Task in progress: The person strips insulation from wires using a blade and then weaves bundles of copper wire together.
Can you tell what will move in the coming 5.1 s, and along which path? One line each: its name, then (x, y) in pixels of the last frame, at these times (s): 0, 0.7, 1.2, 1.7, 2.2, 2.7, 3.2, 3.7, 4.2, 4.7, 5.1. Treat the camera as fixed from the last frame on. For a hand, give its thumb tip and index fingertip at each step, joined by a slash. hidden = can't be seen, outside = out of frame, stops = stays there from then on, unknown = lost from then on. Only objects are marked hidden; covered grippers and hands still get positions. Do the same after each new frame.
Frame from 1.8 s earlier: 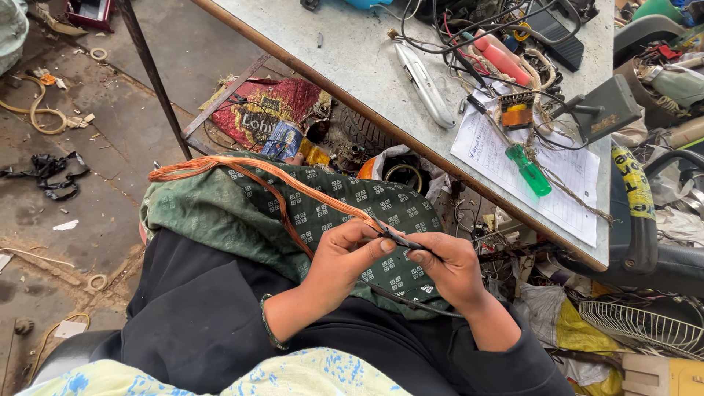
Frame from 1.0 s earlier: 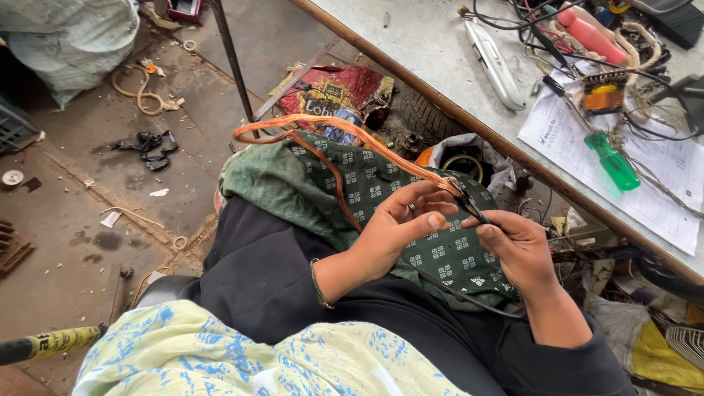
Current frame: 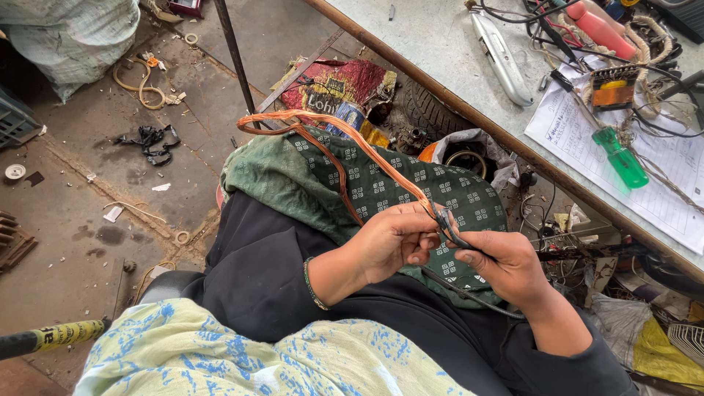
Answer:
copper wire bundle with black insulation: (407, 185) (411, 179) (408, 185) (408, 190) (414, 212) (369, 172) (354, 178) (349, 178) (359, 198) (355, 193) (357, 217)
left hand: (434, 215)/(440, 221) (433, 205)/(446, 197) (426, 208)/(442, 210) (432, 213)/(440, 217) (444, 244)/(447, 263) (452, 258)/(460, 239) (465, 272)/(447, 249) (459, 264)/(453, 243) (449, 293)/(463, 272) (452, 269)/(452, 257) (446, 266)/(448, 251)
right hand: (458, 256)/(453, 237) (470, 234)/(462, 224) (463, 253)/(456, 239) (467, 253)/(467, 215) (465, 255)/(454, 236) (463, 270)/(471, 244) (487, 233)/(483, 236) (477, 267)/(473, 258) (519, 249)/(487, 247) (480, 255)/(477, 260) (485, 219)/(476, 225)

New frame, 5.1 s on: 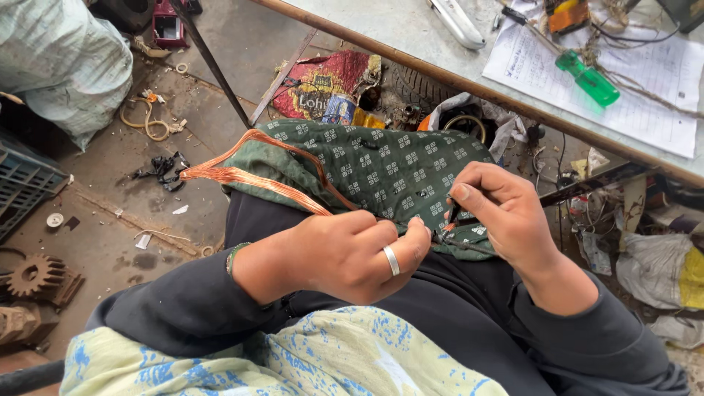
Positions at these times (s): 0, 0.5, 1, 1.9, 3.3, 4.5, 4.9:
copper wire bundle with black insulation: (319, 210) (313, 189) (317, 208) (326, 254) (288, 199) (274, 249) (281, 251)
left hand: (415, 243)/(413, 228) (422, 262)/(448, 219) (427, 291)/(463, 261) (412, 322)/(417, 305) (278, 229)/(280, 217) (374, 305)/(381, 282) (381, 307)/(373, 293)
right hand: (461, 191)/(454, 198) (483, 241)/(436, 217) (460, 269)/(461, 249) (481, 346)/(516, 326) (495, 297)/(515, 272) (404, 300)/(412, 271) (411, 308)/(435, 272)

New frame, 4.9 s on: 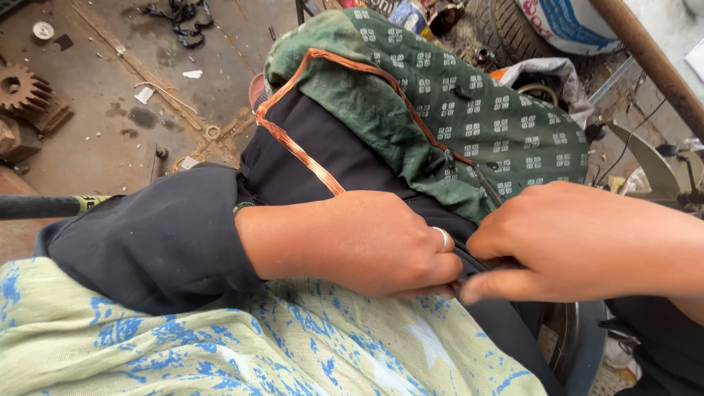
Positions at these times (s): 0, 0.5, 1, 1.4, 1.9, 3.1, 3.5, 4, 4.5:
copper wire bundle with black insulation: (332, 185) (325, 165) (328, 149) (344, 144) (353, 177) (348, 183) (341, 174) (328, 171) (313, 179)
left hand: (437, 291)/(427, 269) (419, 271)/(410, 247) (411, 239)/(411, 227) (430, 253)/(412, 230) (433, 271)/(423, 252) (428, 258)/(428, 242) (419, 253)/(418, 237) (482, 207)/(460, 238) (467, 211)/(446, 246)
right hand: (469, 302)/(500, 269) (490, 271)/(515, 263) (512, 288)/(526, 288) (536, 245)/(527, 258) (477, 298)/(515, 285) (494, 304)/(530, 291) (500, 296)/(524, 282) (562, 219)/(526, 179) (547, 229)/(529, 187)

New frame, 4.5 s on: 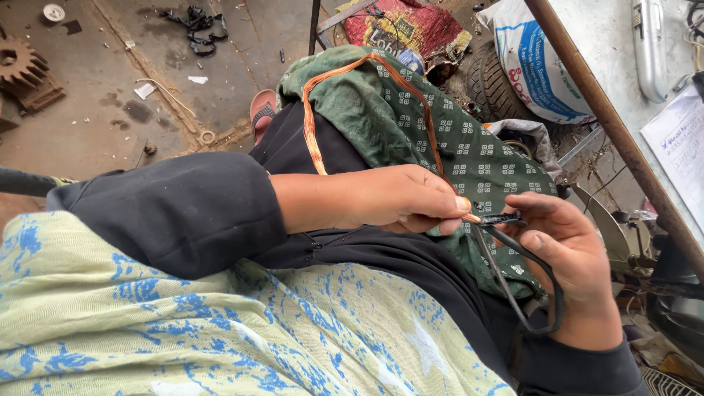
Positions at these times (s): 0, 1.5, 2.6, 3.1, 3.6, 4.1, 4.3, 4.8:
copper wire bundle with black insulation: (318, 163) (329, 195) (340, 145) (360, 147) (352, 149) (335, 137) (337, 137) (367, 125)
left hand: (463, 204)/(440, 237) (388, 315)/(388, 300) (458, 226)/(487, 192) (469, 232)/(516, 195) (464, 226)/(519, 213) (470, 203)/(461, 193) (473, 192)/(455, 186) (503, 165)/(506, 151)
right hand: (526, 237)/(512, 200) (490, 364)/(494, 363) (548, 203)/(510, 207) (505, 206)/(492, 198) (513, 212)/(519, 195) (494, 242)/(495, 215) (506, 232)/(508, 211) (532, 198)/(525, 176)

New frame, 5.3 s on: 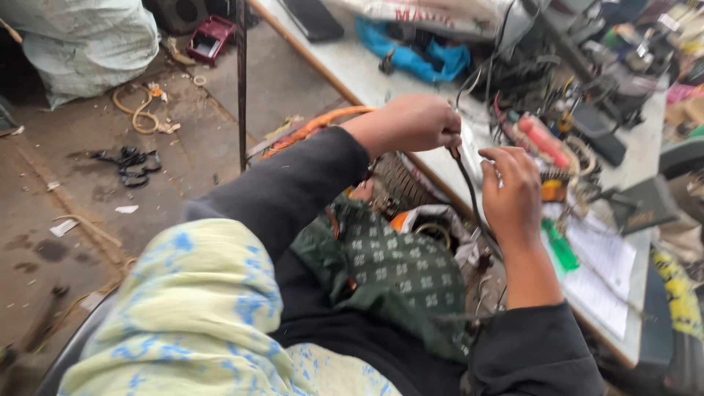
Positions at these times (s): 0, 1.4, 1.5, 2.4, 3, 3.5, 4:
silver utility knife: (471, 148) (529, 166) (568, 160) (503, 157) (526, 147) (506, 159) (489, 159)
left hand: (458, 144)/(452, 139) (443, 125)/(433, 124) (443, 126)/(434, 126) (444, 133)/(438, 128) (443, 132)/(439, 124) (443, 133)/(440, 125) (430, 130)/(428, 122)
right hand: (483, 166)/(482, 156) (532, 174)/(560, 145) (580, 173)/(598, 146) (482, 149)/(494, 127) (516, 146)/(508, 137) (487, 152)/(503, 138) (470, 147)/(480, 134)

